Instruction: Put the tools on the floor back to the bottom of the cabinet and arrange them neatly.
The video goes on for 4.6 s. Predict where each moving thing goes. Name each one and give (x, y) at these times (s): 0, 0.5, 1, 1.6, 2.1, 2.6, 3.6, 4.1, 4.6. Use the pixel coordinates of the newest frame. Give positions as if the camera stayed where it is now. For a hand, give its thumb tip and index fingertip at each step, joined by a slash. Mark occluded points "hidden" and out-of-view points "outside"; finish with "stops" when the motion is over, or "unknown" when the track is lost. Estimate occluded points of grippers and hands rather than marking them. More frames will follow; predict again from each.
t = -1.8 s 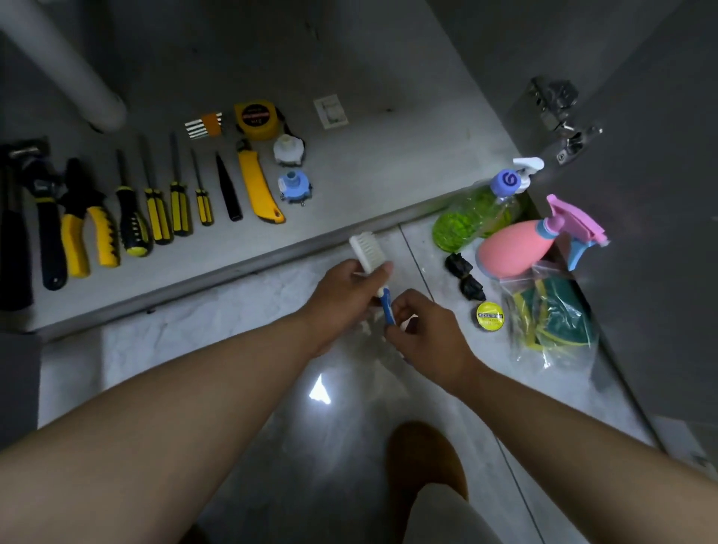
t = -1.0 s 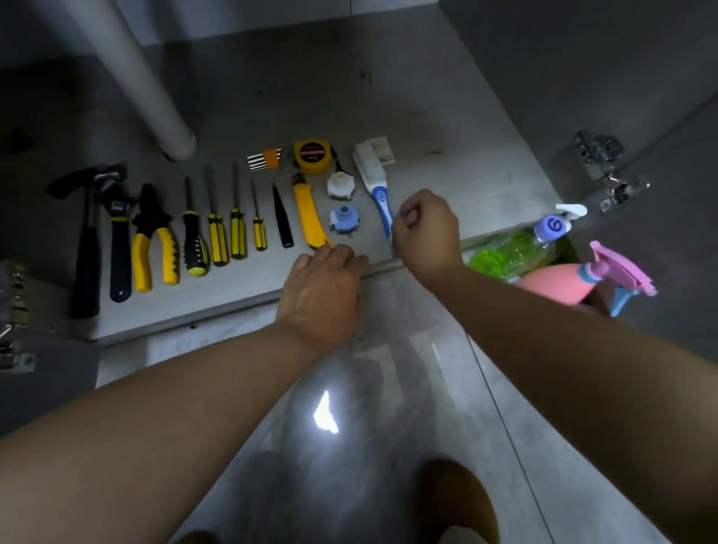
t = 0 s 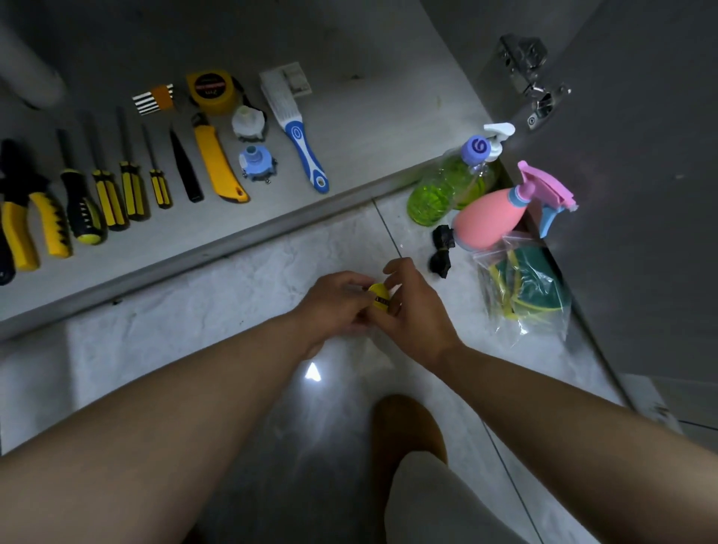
yellow roll of PVC tape: (379, 296) (343, 280) (254, 180) (248, 156) (329, 148) (338, 153) stops
pair of small black plastic parts: (441, 250) (429, 262) (350, 121) (319, 89) stops
pink spray bottle: (498, 214) (498, 214) (498, 214) (498, 214) (498, 214) (498, 214) (551, 219) hidden (382, 92)
left hand: (375, 296)/(377, 286) (338, 277)/(346, 265) (258, 180)/(255, 171) (248, 162)/(245, 155) (256, 168)/(262, 166) (293, 217)/(306, 211) (493, 242)/(460, 132) unknown
right hand: (363, 306)/(383, 274) (426, 275)/(427, 268) (363, 150)/(349, 132) (310, 131)/(297, 112) (317, 164)/(334, 134) (375, 185)/(370, 155) (666, 116)/(658, 118) unknown

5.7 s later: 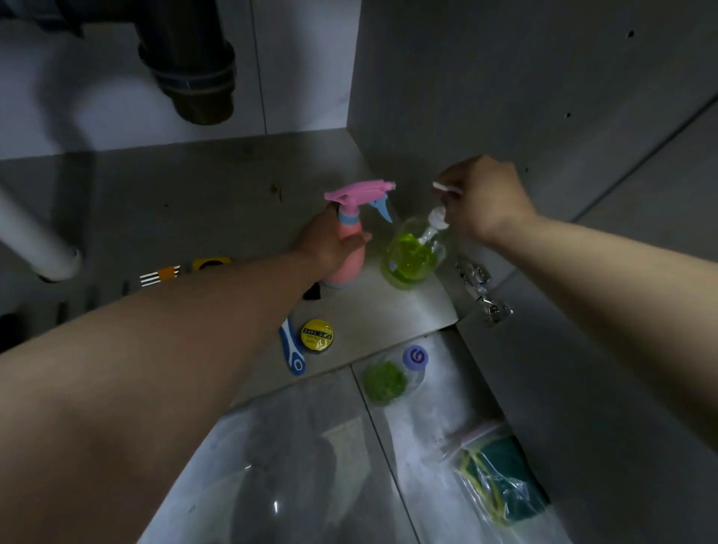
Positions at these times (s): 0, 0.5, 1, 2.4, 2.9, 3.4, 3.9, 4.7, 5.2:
green soap pump bottle: (413, 254) (404, 239) (408, 232) stops
clear plastic bottle with blue cap: (394, 376) (394, 376) (407, 393) (376, 280) stops
bagged green and yellow sponges: (501, 480) (501, 480) (501, 480) (497, 470) (483, 465) (432, 446) (450, 375) (547, 326) (424, 346)
left hand: (367, 235)/(356, 214) (370, 238)/(351, 213) (372, 345)/(378, 314) (425, 379)/(411, 368) (449, 468)/(441, 462) (466, 497)/(427, 479) (509, 462)/(446, 385) unknown
right hand: (445, 196)/(437, 181) (432, 219)/(429, 185) (417, 379)/(421, 358) (496, 522)/outside (518, 490)/(510, 504) (449, 500)/(432, 490) (443, 523)/(439, 507) unknown

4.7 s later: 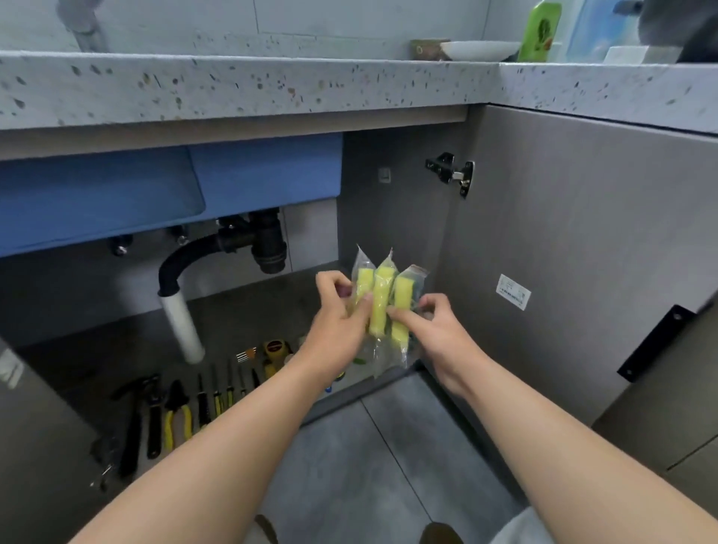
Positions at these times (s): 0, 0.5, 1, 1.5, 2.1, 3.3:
bagged green and yellow sponges: (383, 303) (360, 317) (367, 320) (345, 315) (387, 330) (380, 321)
left hand: (370, 289)/(354, 284) (364, 312)/(340, 301) (360, 289)/(358, 297) (354, 304)/(358, 307) (348, 327)/(344, 329) (365, 322)/(353, 308)
right hand: (384, 310)/(409, 305) (369, 307)/(382, 316) (369, 306)/(389, 312) (367, 307)/(375, 310) (393, 334)/(397, 341) (385, 324)/(390, 333)

